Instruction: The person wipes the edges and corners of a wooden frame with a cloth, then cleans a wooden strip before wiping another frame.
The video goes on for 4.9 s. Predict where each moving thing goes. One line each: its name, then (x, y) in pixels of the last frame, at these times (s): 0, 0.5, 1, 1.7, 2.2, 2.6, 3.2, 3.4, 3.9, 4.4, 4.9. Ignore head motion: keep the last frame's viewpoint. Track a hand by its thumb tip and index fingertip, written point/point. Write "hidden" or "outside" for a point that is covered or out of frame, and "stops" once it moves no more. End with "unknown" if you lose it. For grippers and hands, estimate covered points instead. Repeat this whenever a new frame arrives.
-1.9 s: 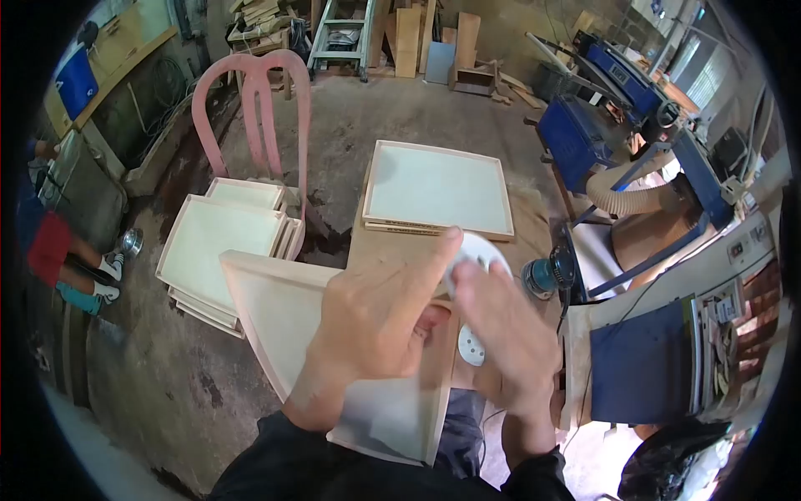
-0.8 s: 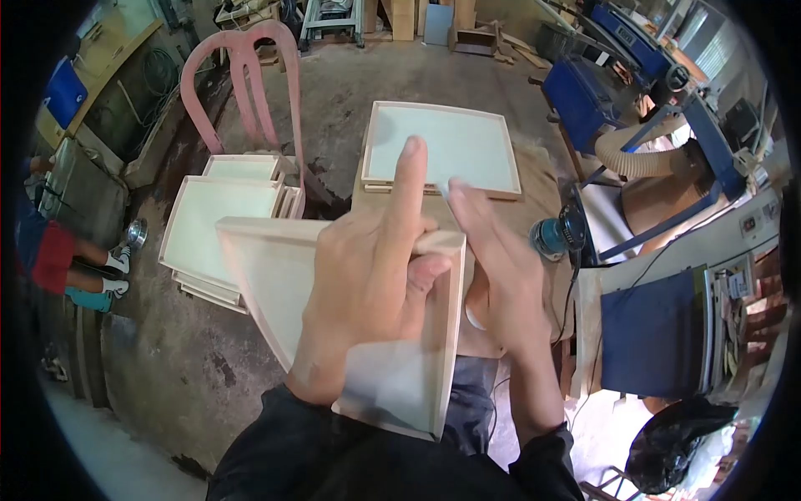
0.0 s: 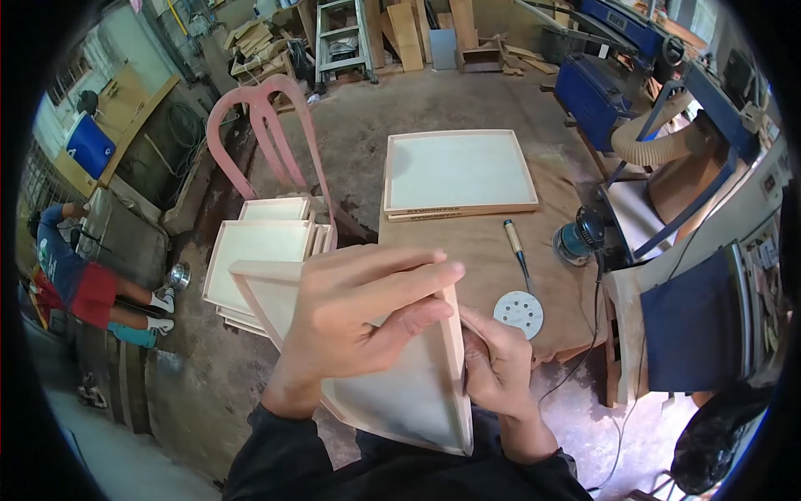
wooden tray with white panel: (368, 363) (377, 362) (393, 365) (383, 348) (371, 357) (379, 359) (359, 350) (348, 347) (343, 347) (351, 358) (379, 364)
large white-backed sanding disc: (465, 344) (465, 345) (455, 316) (438, 264) (495, 286) (469, 298) (498, 262) (489, 263) (477, 272) (452, 255) (489, 270)
left hand: (452, 307)/(453, 264) (427, 315)/(436, 268) (427, 309)/(417, 255) (461, 318)/(422, 222) (429, 313)/(425, 256) (432, 278)/(439, 240) (424, 278)/(434, 248) (419, 277)/(426, 246) (416, 278)/(424, 217) (398, 285)/(407, 220) (420, 284)/(440, 221)
right hand: (468, 338)/(443, 297) (451, 336)/(429, 297) (474, 307)/(451, 257) (448, 298)/(435, 237) (517, 327)/(493, 270) (460, 347)/(457, 300) (469, 302)/(460, 252) (457, 301)/(450, 253) (465, 294)/(453, 242) (438, 305)/(427, 251) (466, 314)/(453, 258)

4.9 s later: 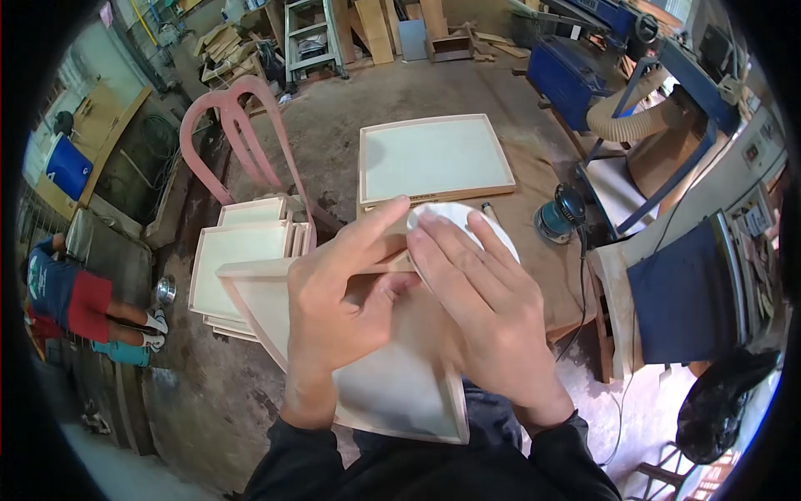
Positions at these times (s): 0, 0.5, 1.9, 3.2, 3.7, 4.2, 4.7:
wooden tray with white panel: (358, 354) (375, 353) (347, 335) (347, 332) (358, 342) (393, 352) (490, 360)
large white-backed sanding disc: (463, 248) (465, 286) (451, 231) (454, 227) (455, 321) (458, 345) (509, 325)
left hand: (394, 269)/(407, 200) (411, 271)/(432, 243) (454, 295)/(384, 282) (440, 285)/(370, 281) (408, 264)/(421, 231) (396, 253)/(403, 209) (503, 237)/(501, 215)
right hand: (444, 296)/(423, 238) (461, 299)/(452, 260) (436, 291)/(429, 237) (454, 270)/(441, 210) (444, 315)/(428, 291) (423, 344)/(426, 305) (514, 313)/(500, 291)

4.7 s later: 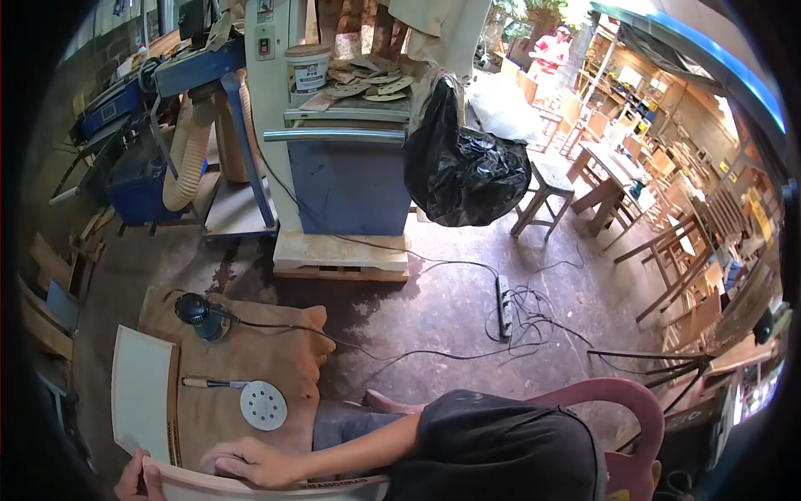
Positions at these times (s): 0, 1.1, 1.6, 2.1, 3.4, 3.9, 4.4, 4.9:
wooden tray with white panel: (257, 493) (241, 482) (241, 483) (243, 487) (241, 492) stops
left hand: (150, 465)/(140, 450) (144, 436)/(138, 421) (149, 438)/(148, 428) (144, 443)/(142, 431) (143, 454)/(142, 446) (144, 472)/(139, 464) (145, 467)/(136, 457) (144, 465)/(137, 456)
right hand: (218, 465)/(203, 463) (224, 476)/(209, 455) (228, 479)/(209, 459) (230, 484)/(210, 463) (225, 485)/(206, 461) (232, 500)/(213, 475) stops

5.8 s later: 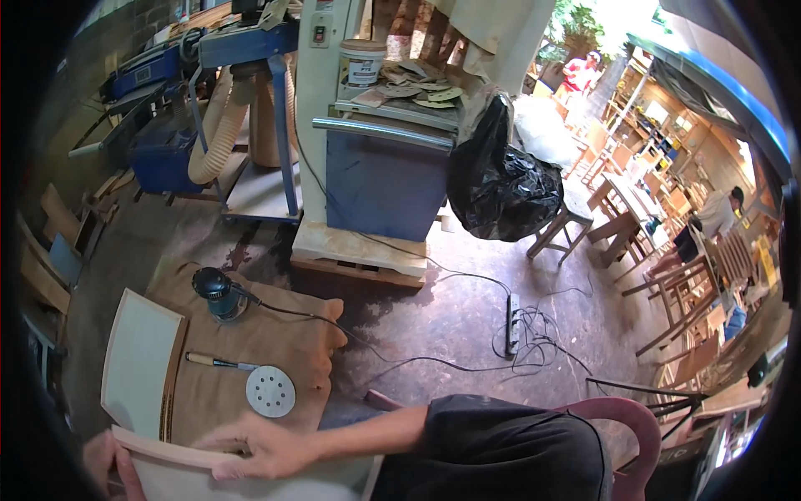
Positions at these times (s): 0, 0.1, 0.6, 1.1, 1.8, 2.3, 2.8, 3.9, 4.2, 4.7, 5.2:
wooden tray with white panel: (250, 483) (238, 479) outside outside outside hidden hidden outside (212, 496) (205, 484) (209, 472)
large white-backed sanding disc: (232, 447) (216, 435) (184, 435) (180, 443) (189, 329) (130, 439) hidden (147, 425) (143, 411) (165, 399) (169, 384)
right hand: (220, 479)/(193, 446) (206, 468)/(178, 436) (181, 457)/(164, 437) (162, 424)/(160, 425) (193, 299)/(190, 294) (137, 443)/(133, 436) unknown

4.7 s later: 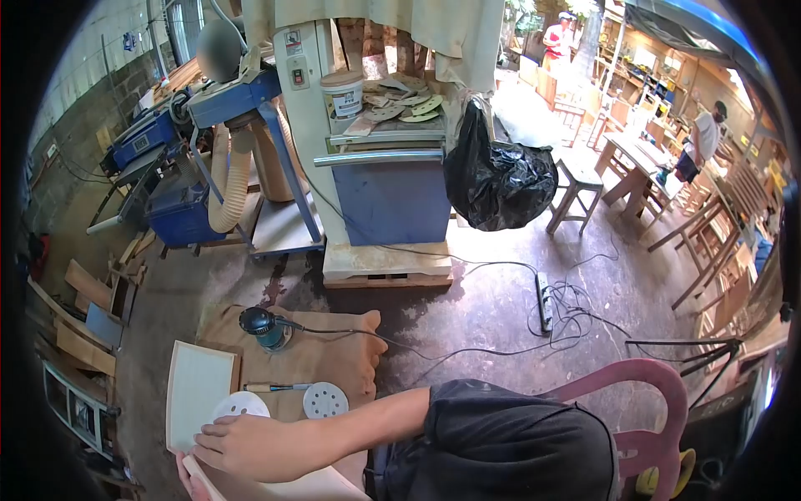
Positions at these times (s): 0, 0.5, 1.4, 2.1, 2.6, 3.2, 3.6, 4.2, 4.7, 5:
wooden tray with white panel: (278, 486) (280, 475) (266, 438) (280, 443) (274, 462) (263, 469) (247, 475) (273, 478) (286, 483) (284, 485)
large white-backed sanding disc: (240, 418) (241, 407) (328, 393) (367, 386) (365, 405) (361, 422) (357, 430) (368, 431) (357, 415) (359, 415)
left hand: (198, 480)/(185, 457) (209, 446)/(194, 427) (220, 423)/(196, 403) (194, 404)/(205, 391) (142, 445)/(156, 443) (148, 460)/(151, 447) (137, 448)/(140, 434) (168, 468)/(172, 458) (174, 470)/(168, 454) (178, 478)/(164, 462)
right hand: (236, 467)/(199, 444) (224, 441)/(192, 412) (311, 426)/(276, 414) (351, 423)/(332, 417) (354, 436)/(322, 435) (347, 465)/(338, 457) (353, 478)/(336, 473) (368, 476)/(350, 473) (347, 457)/(334, 450) (355, 458)/(339, 451)

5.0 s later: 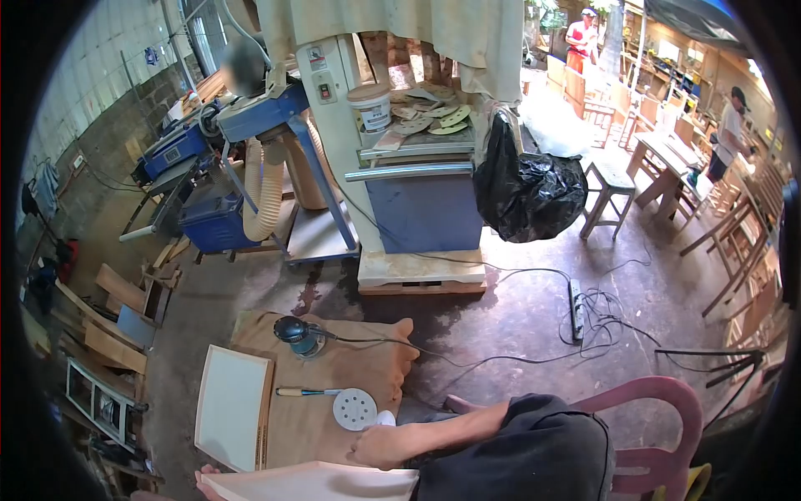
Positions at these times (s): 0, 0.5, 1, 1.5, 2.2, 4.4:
wooden tray with white panel: (307, 485) (302, 490) (286, 484) (283, 478) (292, 471) hidden
large white-backed sanding disc: (384, 422) (336, 455) (330, 476) (334, 470) (338, 459) hidden
left hand: (205, 475)/(193, 460) (216, 490)/(192, 481) (251, 496)/(218, 491) (227, 492)/(215, 464) (286, 499)/(272, 470) unknown
right hand: (377, 462)/(362, 455) (345, 478)/(306, 476) outside/(306, 496) (338, 496)/(309, 490) (344, 477)/(312, 466) unknown

